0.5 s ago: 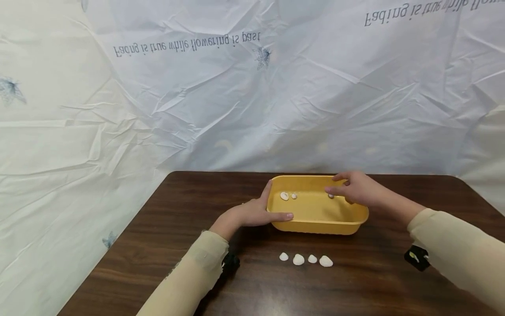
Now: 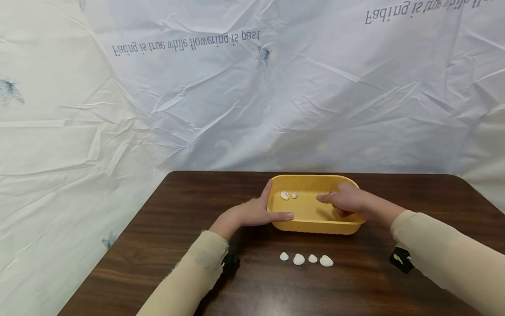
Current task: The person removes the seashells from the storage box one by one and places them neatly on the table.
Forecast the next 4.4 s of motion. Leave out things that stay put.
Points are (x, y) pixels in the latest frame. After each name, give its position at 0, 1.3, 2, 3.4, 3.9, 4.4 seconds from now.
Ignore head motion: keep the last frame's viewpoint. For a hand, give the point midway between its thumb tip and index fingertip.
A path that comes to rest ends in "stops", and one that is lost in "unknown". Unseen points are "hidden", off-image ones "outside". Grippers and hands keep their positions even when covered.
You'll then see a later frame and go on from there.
right hand: (331, 203) (302, 211) (299, 206) stops

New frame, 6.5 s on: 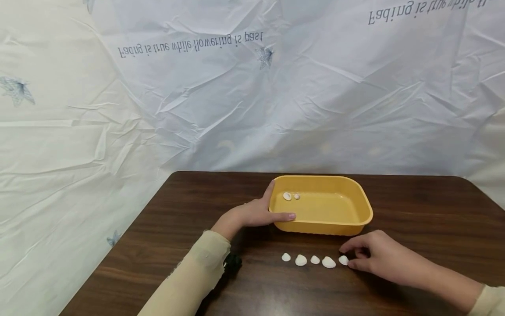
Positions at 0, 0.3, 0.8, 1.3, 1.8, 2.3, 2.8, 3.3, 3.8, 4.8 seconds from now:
large white seashell: (287, 196) (287, 196) (287, 196) (287, 196) (287, 196) (287, 196) (287, 200) (296, 186) (299, 179) (297, 192)
right hand: (346, 263) (335, 245) (306, 209) (290, 193) (278, 195) (286, 197) (287, 204) (298, 192) (299, 185) (296, 196)

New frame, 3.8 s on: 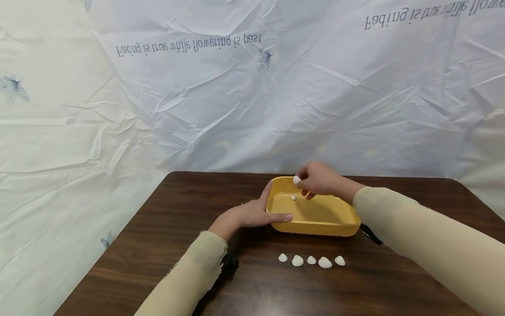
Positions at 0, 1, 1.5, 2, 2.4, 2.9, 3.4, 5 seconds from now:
large white seashell: (297, 180) (294, 193) (296, 200) (295, 205) (292, 209) (295, 202) (289, 208) (297, 269)
right hand: (296, 185) (293, 196) (295, 205) (295, 211) (291, 217) (295, 206) (290, 214) (291, 214)

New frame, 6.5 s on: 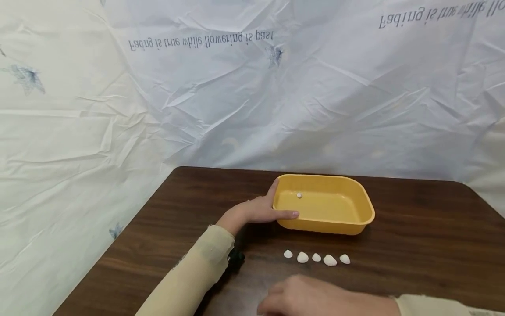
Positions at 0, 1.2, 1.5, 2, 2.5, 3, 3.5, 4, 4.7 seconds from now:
large white seashell: hidden (350, 238) (358, 250) (360, 257) stops
right hand: outside (351, 244) (360, 256) (362, 261) (360, 259) (319, 205) (303, 199) (300, 201) (307, 204)

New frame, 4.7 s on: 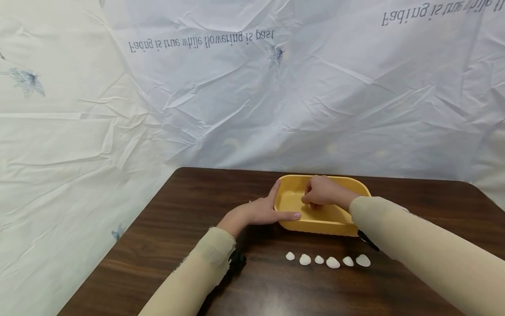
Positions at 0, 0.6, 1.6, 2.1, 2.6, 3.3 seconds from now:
small white seashell: (304, 198) (310, 194) (327, 180) (374, 220) (385, 249) (382, 258)
right hand: (309, 204) (312, 203) (328, 183) (377, 224) (390, 253) (386, 263)

